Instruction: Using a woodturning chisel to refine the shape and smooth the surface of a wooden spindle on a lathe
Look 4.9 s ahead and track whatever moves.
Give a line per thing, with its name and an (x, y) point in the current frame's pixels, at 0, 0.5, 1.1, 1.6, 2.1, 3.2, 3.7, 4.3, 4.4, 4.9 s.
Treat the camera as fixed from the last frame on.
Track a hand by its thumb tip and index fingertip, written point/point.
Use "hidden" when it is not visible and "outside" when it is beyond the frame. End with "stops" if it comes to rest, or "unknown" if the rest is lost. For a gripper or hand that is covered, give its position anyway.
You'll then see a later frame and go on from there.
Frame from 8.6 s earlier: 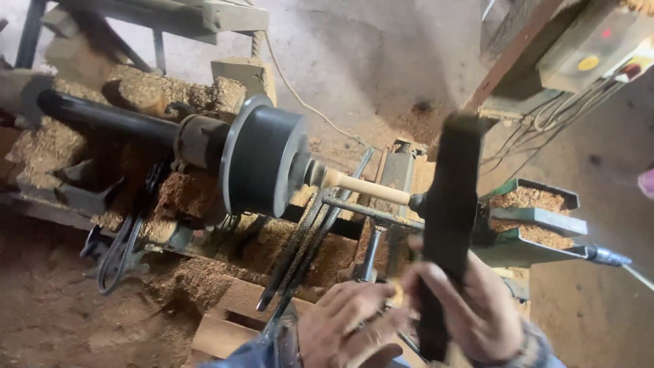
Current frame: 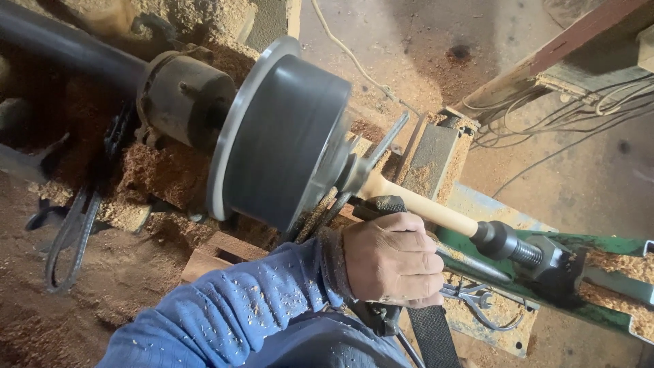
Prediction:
flat rasp-textured woodturning chisel: (423, 309) outside outside outside outside outside outside outside outside outside
left hand: (451, 296)/(443, 277) outside outside outside outside outside outside outside outside outside

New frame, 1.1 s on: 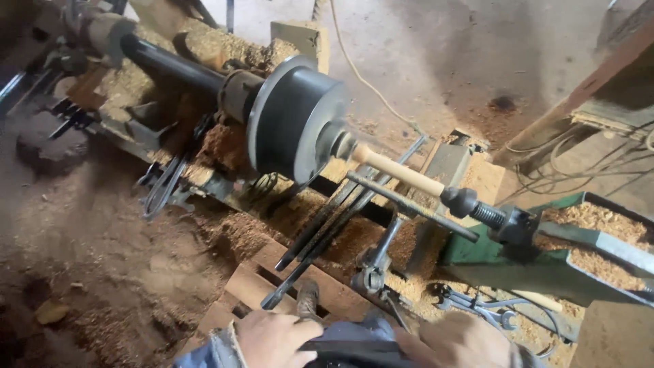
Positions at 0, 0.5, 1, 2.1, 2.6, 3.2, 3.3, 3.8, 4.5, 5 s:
flat rasp-textured woodturning chisel: (358, 354) (257, 326) (243, 302) (277, 308) (266, 315) (245, 326) (246, 325) (271, 308) (315, 279) (322, 277)
left hand: (313, 357)/(316, 333) (228, 355)/(240, 318) (222, 311)/(238, 308) (247, 364)/(246, 336) (218, 352)/(227, 326) (202, 353)/(209, 317) (209, 342)/(212, 306) (209, 349)/(229, 287) (299, 339)/(315, 333) (308, 320)/(294, 333)
right hand: (403, 352)/(396, 335) (271, 297)/(262, 294) (225, 267)/(224, 257) (286, 268)/(274, 266) (291, 279)/(289, 282) (291, 306)/(286, 300) (313, 321)/(297, 305) unknown

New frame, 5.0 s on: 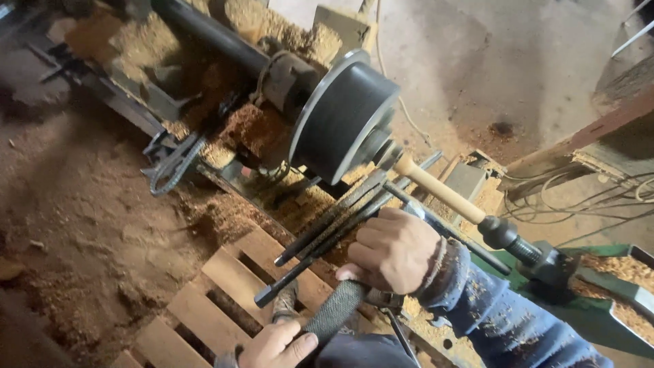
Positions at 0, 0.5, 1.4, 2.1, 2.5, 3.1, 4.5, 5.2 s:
flat rasp-textured woodturning chisel: (347, 294) (347, 275) (352, 266) stops
left hand: (318, 334)/(300, 345) (345, 323)/(325, 316) (343, 324)/(316, 322) stops
right hand: (335, 268)/(364, 267) (327, 246)/(354, 248) (338, 228)/(359, 234) (340, 227)/(362, 231) (341, 226)/(366, 231) stops

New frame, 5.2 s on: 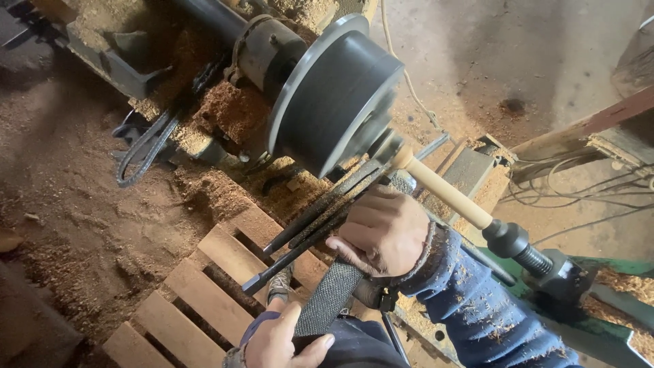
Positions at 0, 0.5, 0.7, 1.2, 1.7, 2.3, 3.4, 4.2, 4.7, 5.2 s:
left hand: (330, 336)/(302, 330) (331, 339)/(303, 332) (331, 337)/(303, 332) (337, 339)/(309, 338) (338, 336)/(313, 331) (336, 338)/(307, 323) (335, 335)/(301, 335) (334, 337)/(305, 328) (333, 337)/(303, 329) (331, 337)/(308, 315)
right hand: (328, 242)/(356, 244) (327, 244)/(353, 245) (325, 254)/(350, 249) (320, 259)/(353, 253) (321, 258)/(355, 253) (322, 254)/(356, 252) (326, 252)/(358, 252) stops

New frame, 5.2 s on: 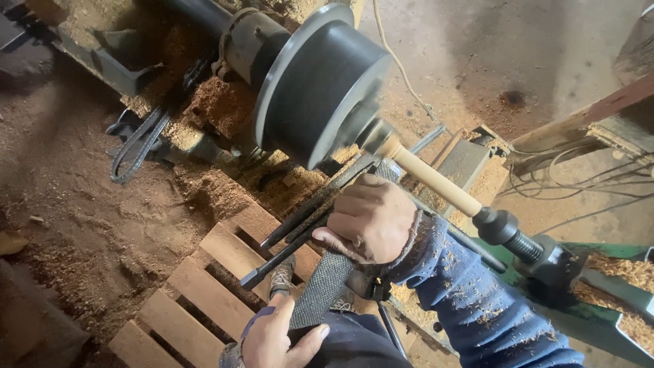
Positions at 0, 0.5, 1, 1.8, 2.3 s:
flat rasp-textured woodturning chisel: (334, 268) (334, 266) (334, 266) (277, 293) (292, 205)
left hand: (324, 326)/(303, 305) (324, 324)/(295, 314) (322, 323)/(299, 310) (249, 346)/(237, 329) (283, 215)/(270, 226)
right hand: (313, 235)/(348, 236) (315, 232)/(350, 234) (316, 234)/(349, 231) (289, 365)/(288, 329) (384, 344)/(394, 330)

